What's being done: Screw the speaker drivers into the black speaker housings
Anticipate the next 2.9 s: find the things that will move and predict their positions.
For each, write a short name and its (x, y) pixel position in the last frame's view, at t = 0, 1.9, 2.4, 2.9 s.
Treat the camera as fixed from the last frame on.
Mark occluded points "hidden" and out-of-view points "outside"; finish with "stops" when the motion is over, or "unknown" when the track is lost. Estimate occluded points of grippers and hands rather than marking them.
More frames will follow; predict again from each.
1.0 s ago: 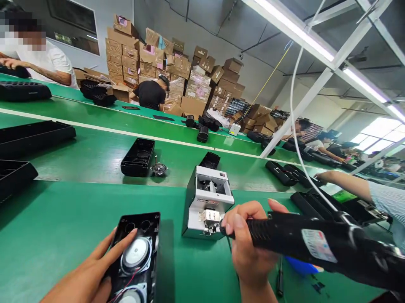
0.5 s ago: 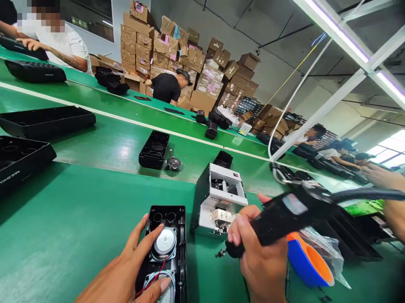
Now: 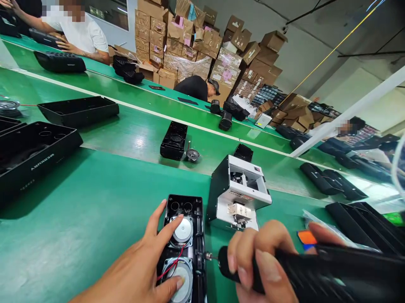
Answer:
black electric screwdriver: hidden outside (340, 214) hidden

